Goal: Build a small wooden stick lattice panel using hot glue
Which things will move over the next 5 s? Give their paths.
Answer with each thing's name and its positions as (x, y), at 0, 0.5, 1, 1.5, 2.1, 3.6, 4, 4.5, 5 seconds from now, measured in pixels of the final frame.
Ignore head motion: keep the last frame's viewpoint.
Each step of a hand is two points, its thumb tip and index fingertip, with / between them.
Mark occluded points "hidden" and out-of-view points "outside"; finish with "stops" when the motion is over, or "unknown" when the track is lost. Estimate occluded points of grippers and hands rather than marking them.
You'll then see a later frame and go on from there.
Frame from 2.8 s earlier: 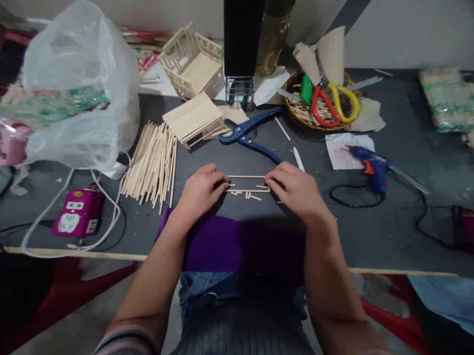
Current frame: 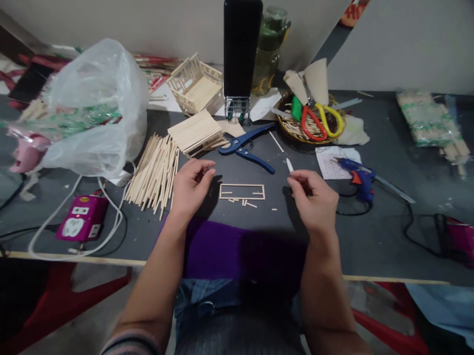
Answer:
left hand: (213, 170)/(215, 167) (210, 171)/(215, 171) (202, 164)/(206, 159) (199, 160)/(200, 156) (212, 172)/(213, 167) (214, 174)/(217, 172) (215, 175)/(218, 173) (218, 177)/(221, 174) (218, 189)/(223, 188)
right hand: (292, 181)/(288, 177) (284, 190)/(279, 190) (292, 191)/(287, 187) (289, 187)/(286, 186) (261, 203)/(259, 207) (241, 209)/(238, 208) (239, 213)/(236, 213) (237, 209)/(233, 210) (236, 193)/(234, 192)

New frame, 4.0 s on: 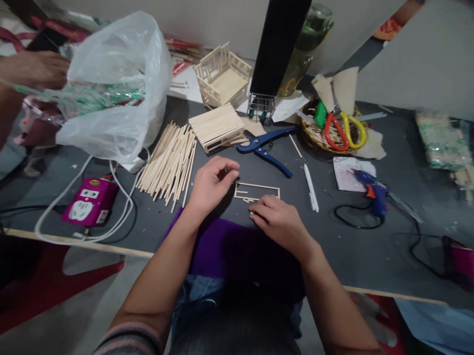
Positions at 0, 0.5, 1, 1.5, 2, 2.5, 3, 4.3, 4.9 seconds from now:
rectangular wooden stick frame: (257, 192) (257, 192) (252, 192) (250, 191) (249, 190) (248, 190) (247, 191) (258, 192) (257, 192)
left hand: (236, 172)/(239, 169) (237, 174)/(241, 171) (234, 186)/(239, 185) (237, 188)/(242, 190) (239, 188)/(241, 192) (238, 189)/(240, 193) (239, 188)/(240, 193) (241, 187)/(240, 191) (240, 208)/(244, 202)
right hand: (253, 213)/(250, 212) (253, 209)/(248, 209) (251, 192)/(249, 191) (253, 190)/(250, 192) (251, 191)/(250, 194) (251, 191)/(250, 194) (249, 192)/(247, 194) (301, 219)/(297, 222) (261, 214)/(255, 209)

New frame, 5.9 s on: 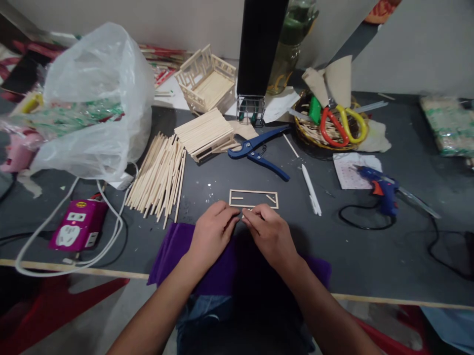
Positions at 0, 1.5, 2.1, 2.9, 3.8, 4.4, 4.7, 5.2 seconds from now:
left hand: (236, 216)/(241, 214) (230, 208)/(237, 207) (225, 206)/(232, 206) (227, 209)/(234, 207) (232, 205)/(234, 190) stops
right hand: (246, 217)/(240, 211) (274, 195)/(272, 199) (309, 206)/(308, 209) (271, 192)/(271, 197) (274, 189)/(270, 190) (276, 194)/(273, 199) (277, 193)/(272, 199) (281, 194)/(275, 196)

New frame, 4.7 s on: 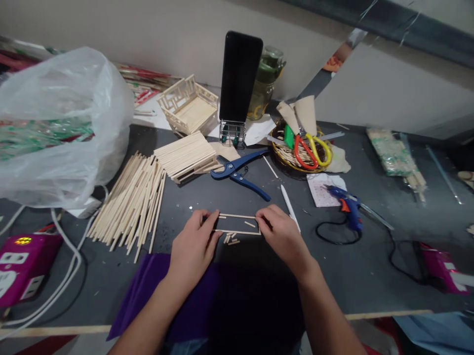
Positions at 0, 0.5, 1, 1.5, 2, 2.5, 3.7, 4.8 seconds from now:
rectangular wooden stick frame: (238, 224) (238, 224) (239, 225) (238, 228) (232, 226) (228, 224) (227, 225) (232, 227)
short wooden stick: (223, 217) (223, 217) (223, 217) (223, 217) (224, 220) (223, 224) stops
short wooden stick: (250, 224) (250, 224) (242, 245) stops
left hand: (216, 228)/(218, 212) (218, 228)/(218, 213) (220, 229)/(221, 214) (210, 229)/(214, 214) (215, 232)/(219, 215) (216, 233)/(222, 215) (220, 233)/(221, 225) (209, 223)/(213, 218)
right hand: (260, 216)/(256, 222) (264, 218)/(259, 220) (241, 250)/(236, 240) (248, 228)/(241, 229) (231, 222)/(231, 225) (229, 224)/(229, 227) (226, 226)/(227, 230) (234, 225)/(230, 229)

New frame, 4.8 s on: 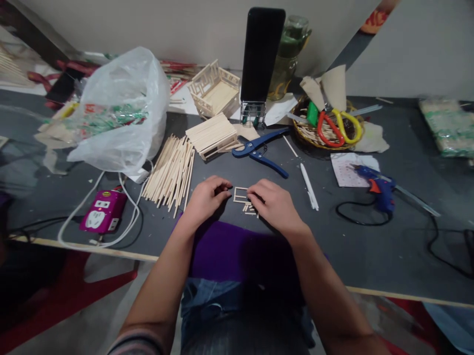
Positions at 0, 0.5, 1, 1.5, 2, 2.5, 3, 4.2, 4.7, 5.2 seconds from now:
left hand: (229, 192)/(233, 188) (233, 200)/(238, 188) (233, 199)/(238, 189) (236, 198)/(240, 194) (237, 197)/(238, 199) (238, 198)/(238, 202) stops
right hand: (251, 193)/(247, 197) (242, 196)/(242, 200) (242, 196)/(243, 200) (241, 196)/(242, 199) (242, 195)/(243, 200) (262, 195)/(259, 198) (251, 208)/(251, 211) (244, 209)/(247, 213) (249, 194)/(250, 198) (249, 195)/(248, 198)

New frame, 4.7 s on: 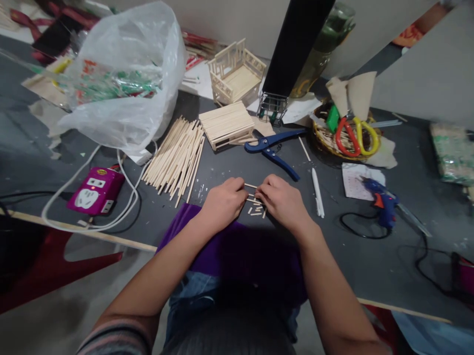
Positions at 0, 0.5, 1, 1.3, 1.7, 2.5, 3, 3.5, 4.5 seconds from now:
left hand: (246, 195)/(243, 201) (246, 196)/(243, 200) (246, 195)/(243, 200) (246, 196)/(243, 199) (246, 195)/(243, 199) (230, 172)/(235, 173) (230, 170)/(232, 169) (217, 162)/(218, 152) (232, 165)/(211, 134)
right hand: (257, 192)/(257, 196) (257, 193)/(255, 196) (257, 193)/(255, 195) (259, 192)/(256, 195) (274, 188)/(269, 189) (353, 199)/(346, 197) (360, 208)/(350, 205) (407, 219)/(395, 211) (426, 219)/(418, 212)

